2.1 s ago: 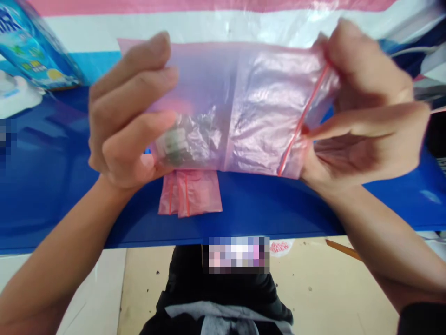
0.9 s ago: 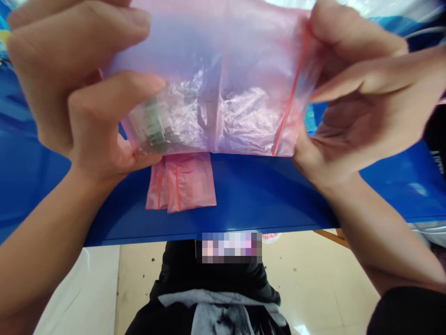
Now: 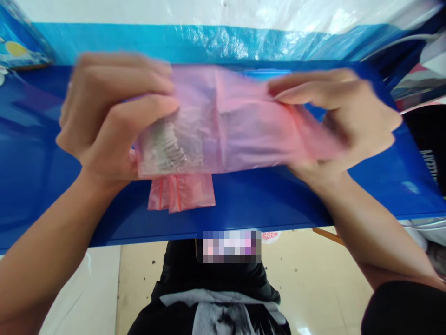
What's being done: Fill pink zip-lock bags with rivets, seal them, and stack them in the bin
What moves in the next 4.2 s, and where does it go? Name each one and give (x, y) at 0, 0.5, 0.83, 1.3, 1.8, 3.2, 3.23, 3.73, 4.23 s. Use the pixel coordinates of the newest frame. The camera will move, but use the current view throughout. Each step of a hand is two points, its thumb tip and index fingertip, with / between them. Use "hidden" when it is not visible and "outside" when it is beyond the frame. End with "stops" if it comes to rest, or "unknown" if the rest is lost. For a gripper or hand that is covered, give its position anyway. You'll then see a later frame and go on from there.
pink zip-lock bag of rivets: (223, 121) (215, 113) (222, 109) (199, 120) (167, 105) (167, 112) stops
pink zip-lock bag of rivets: (192, 191) (192, 191) (192, 191) (192, 191) (187, 183) (212, 157) (212, 155) (228, 113) (233, 89)
left hand: (186, 126)/(171, 109) (169, 100)/(147, 150) (168, 104)/(155, 156) (169, 87)/(171, 149) (161, 99)/(152, 49) (182, 130)/(186, 101) (183, 129)/(186, 101) (157, 135)/(214, 90) (196, 136)/(193, 97)
right hand: (275, 120)/(274, 119) (283, 116)/(285, 139) (297, 112)/(291, 128) (243, 158)/(224, 118) (204, 205)/(188, 193) (250, 153)/(226, 146) (250, 151)/(226, 143) (263, 160)/(286, 99) (293, 120)/(343, 39)

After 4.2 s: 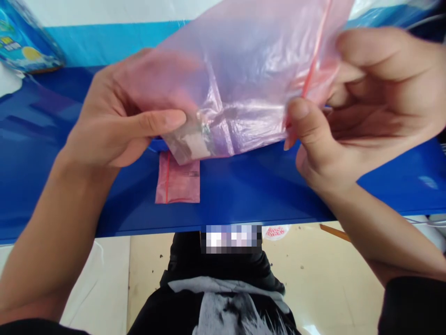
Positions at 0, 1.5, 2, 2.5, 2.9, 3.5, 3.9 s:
pink zip-lock bag of rivets: (233, 79) (223, 101) (233, 73) (212, 83) (212, 89) (165, 94) (175, 101)
pink zip-lock bag with recycling mark: (178, 179) (178, 179) (178, 179) (178, 179) (178, 179) (178, 179) (188, 179)
left hand: (199, 128)/(196, 90) (165, 90)/(174, 80) (157, 47)/(153, 109) (197, 116)/(180, 69) (190, 90)/(193, 68) (170, 104)/(179, 61) (180, 124)/(194, 89)
right hand: (295, 109)/(345, 23) (294, 100)/(316, 94) (312, 74)/(302, 92) (359, 64)/(297, 88) (242, 143)/(222, 116) (205, 209)/(184, 191) (205, 203)/(190, 192)

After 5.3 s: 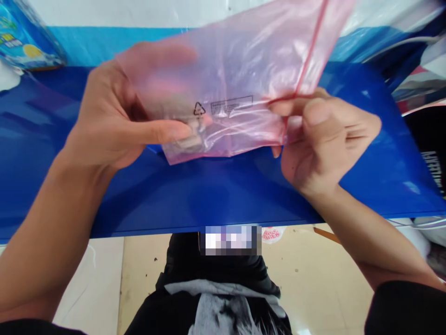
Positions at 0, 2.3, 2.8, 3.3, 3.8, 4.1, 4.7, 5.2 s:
pink zip-lock bag with recycling mark: (233, 88) (233, 128) (238, 98) (230, 120) (255, 117) (242, 142) (208, 163) (169, 95)
left hand: (204, 139)/(197, 62) (181, 123)/(191, 106) (185, 119)/(162, 101) (212, 133)/(189, 98) (211, 131)/(207, 112) (212, 135)/(221, 100) (201, 138)/(223, 129) (174, 68)/(164, 43)

